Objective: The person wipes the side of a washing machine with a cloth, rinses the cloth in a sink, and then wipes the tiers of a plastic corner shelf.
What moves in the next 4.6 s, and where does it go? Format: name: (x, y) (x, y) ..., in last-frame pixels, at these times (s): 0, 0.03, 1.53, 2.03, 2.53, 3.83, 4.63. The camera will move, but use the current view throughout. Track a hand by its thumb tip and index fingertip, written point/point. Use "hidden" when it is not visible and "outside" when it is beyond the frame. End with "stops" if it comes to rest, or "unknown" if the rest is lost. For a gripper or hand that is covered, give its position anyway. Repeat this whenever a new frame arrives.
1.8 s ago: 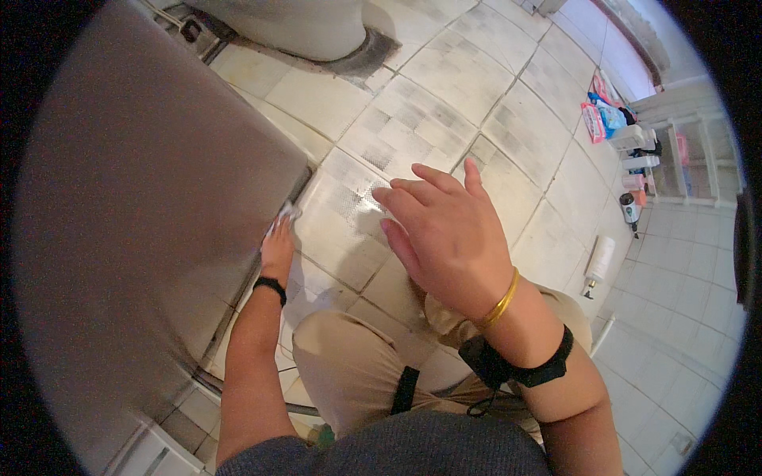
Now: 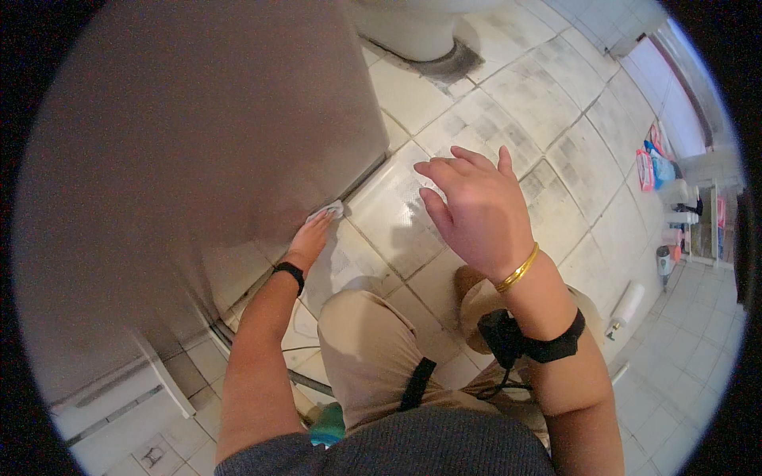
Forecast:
white cleaning cloth: (330, 212) (328, 211) (377, 167) (339, 205) (323, 223) (278, 265) (295, 254)
left hand: (324, 231)/(332, 215) (321, 234)/(328, 218) (365, 189)/(370, 172) (328, 237)/(332, 221) (314, 251)/(318, 236) (282, 285)/(281, 267) (294, 279)/(293, 261)
right hand: (432, 192)/(429, 171) (435, 190)/(432, 169) (458, 189)/(457, 172) (421, 190)/(420, 172) (415, 194)/(408, 174) (365, 206)/(357, 186) (363, 208)/(357, 189)

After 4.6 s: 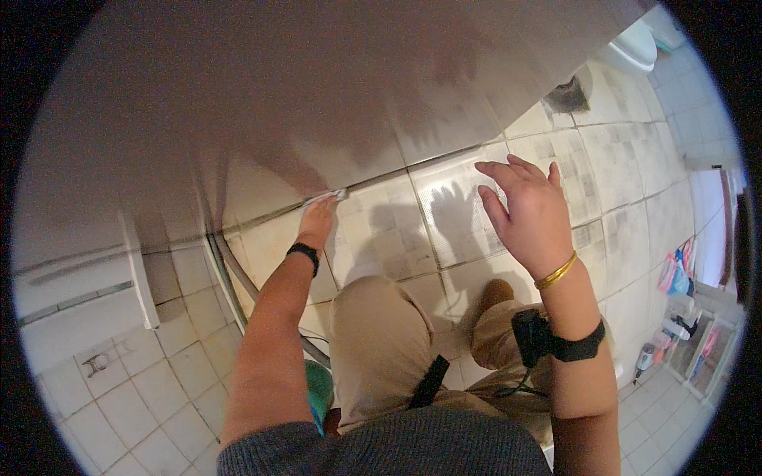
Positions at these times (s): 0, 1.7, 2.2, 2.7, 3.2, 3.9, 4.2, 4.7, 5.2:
white cleaning cloth: (330, 196) (296, 216) (322, 214) (335, 210) (380, 184) hidden hidden hidden hidden
left hand: (318, 221)/(324, 202) (297, 213)/(291, 215) (306, 208)/(297, 208) (324, 201)/(318, 189) (356, 177)/(354, 167) unknown
right hand: (489, 189)/(487, 167) (473, 193)/(470, 172) (469, 189)/(466, 168) (453, 167)/(449, 151) (534, 170)/(522, 149) unknown

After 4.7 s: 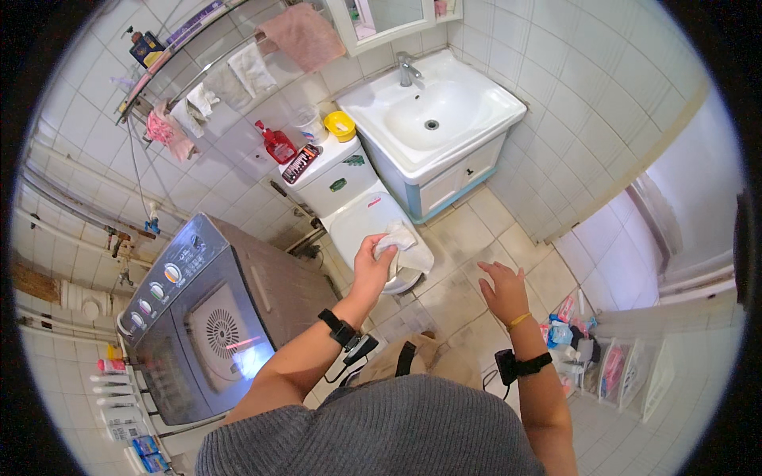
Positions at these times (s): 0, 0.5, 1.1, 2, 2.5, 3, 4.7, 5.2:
white cleaning cloth: (405, 248) (445, 178) (442, 133) (434, 111) (432, 104) (427, 116) (434, 119) (430, 111)
left hand: (392, 247)/(388, 238) (432, 174)/(427, 170) (428, 127)/(426, 130) (420, 107)/(417, 111) (423, 97)/(415, 94) (413, 70)/(414, 61) (428, 120)/(428, 124) (415, 106)/(419, 113)
right hand: (482, 284)/(481, 266) (464, 190)/(459, 168) (454, 127)/(457, 124) (445, 106)/(445, 105) (443, 106)/(439, 104) (426, 104)/(422, 103) (433, 110)/(433, 115) (426, 102)/(423, 105)

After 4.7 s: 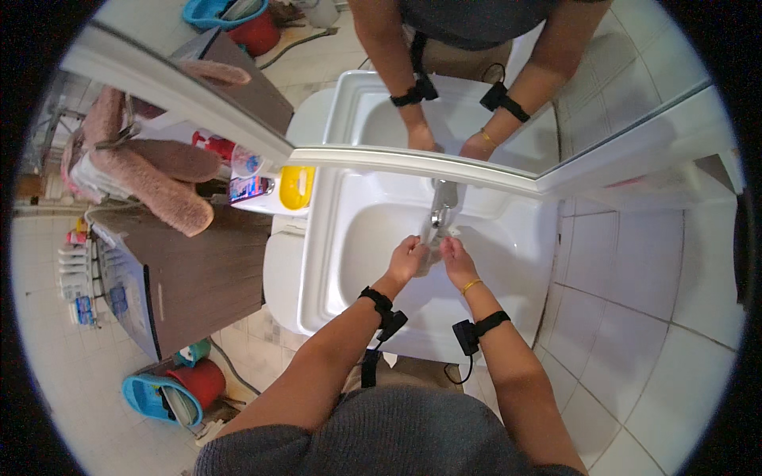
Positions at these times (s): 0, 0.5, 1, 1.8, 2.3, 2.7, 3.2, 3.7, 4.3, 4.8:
white cleaning cloth: (430, 248) (427, 243) (424, 233) (437, 230) (437, 244) (439, 236) (438, 229) (437, 234) (435, 246) (428, 243)
left hand: (420, 245)/(418, 247) (420, 216)/(420, 224) (417, 213)/(415, 216) (429, 229)/(438, 228) (427, 226)/(429, 236) (430, 226)/(432, 226) (435, 228)/(433, 229) (434, 230)/(431, 228) (429, 225)/(424, 227) (427, 216)/(422, 227)
right hand: (437, 242)/(442, 235) (432, 232)/(430, 227) (424, 231)/(426, 230) (438, 227)/(439, 226) (442, 224)/(440, 226) (432, 229)/(430, 230) (445, 220)/(437, 230) (434, 233)/(446, 216) (444, 224)/(439, 228) (433, 222)/(435, 224)

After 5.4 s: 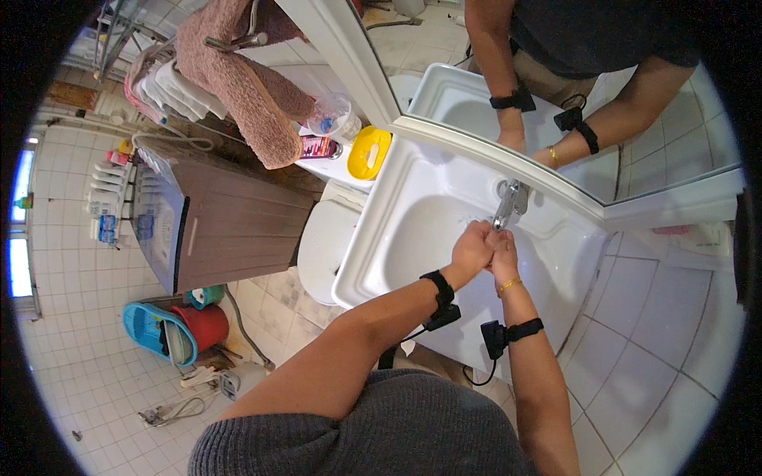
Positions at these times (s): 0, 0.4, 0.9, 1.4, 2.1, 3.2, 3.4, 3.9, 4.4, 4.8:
right hand: (494, 229)/(489, 230) (492, 231)/(488, 238) (498, 230)/(496, 232) (489, 233)/(483, 241) (495, 232)/(491, 239) (492, 241)/(495, 238) (493, 242)/(500, 229) (487, 238)/(487, 234) (476, 258)/(482, 238) (463, 261)/(471, 241)

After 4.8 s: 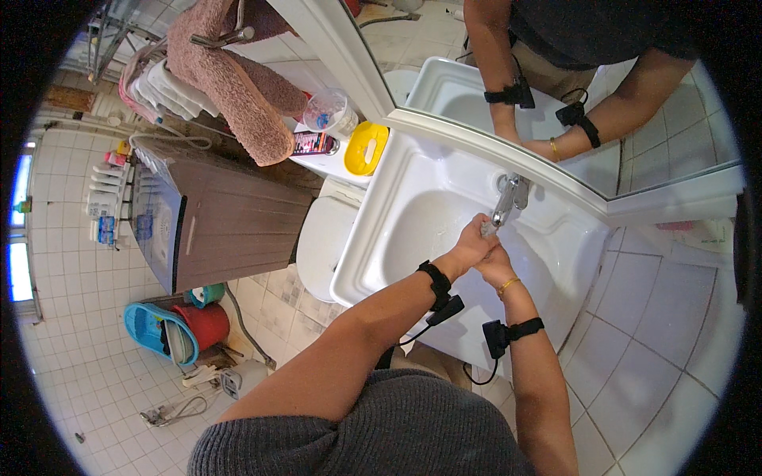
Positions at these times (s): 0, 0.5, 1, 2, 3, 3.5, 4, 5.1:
white cleaning cloth: (488, 231) (490, 233) (476, 224) (482, 240) (494, 279) (482, 271) (471, 273) hidden
left hand: (497, 240)/(493, 229) (499, 217)/(499, 224) (485, 212)/(484, 209) (478, 247)/(504, 218) (478, 280)/(514, 270) (476, 275)/(489, 267) (466, 282)/(468, 275) (475, 279)/(476, 274)
right hand: (465, 256)/(473, 237) (472, 248)/(478, 243) (468, 236)/(487, 218) (493, 229)/(491, 224) (470, 287)/(477, 271) (467, 284)/(476, 272) (473, 279)/(475, 275) (479, 285)/(481, 283)

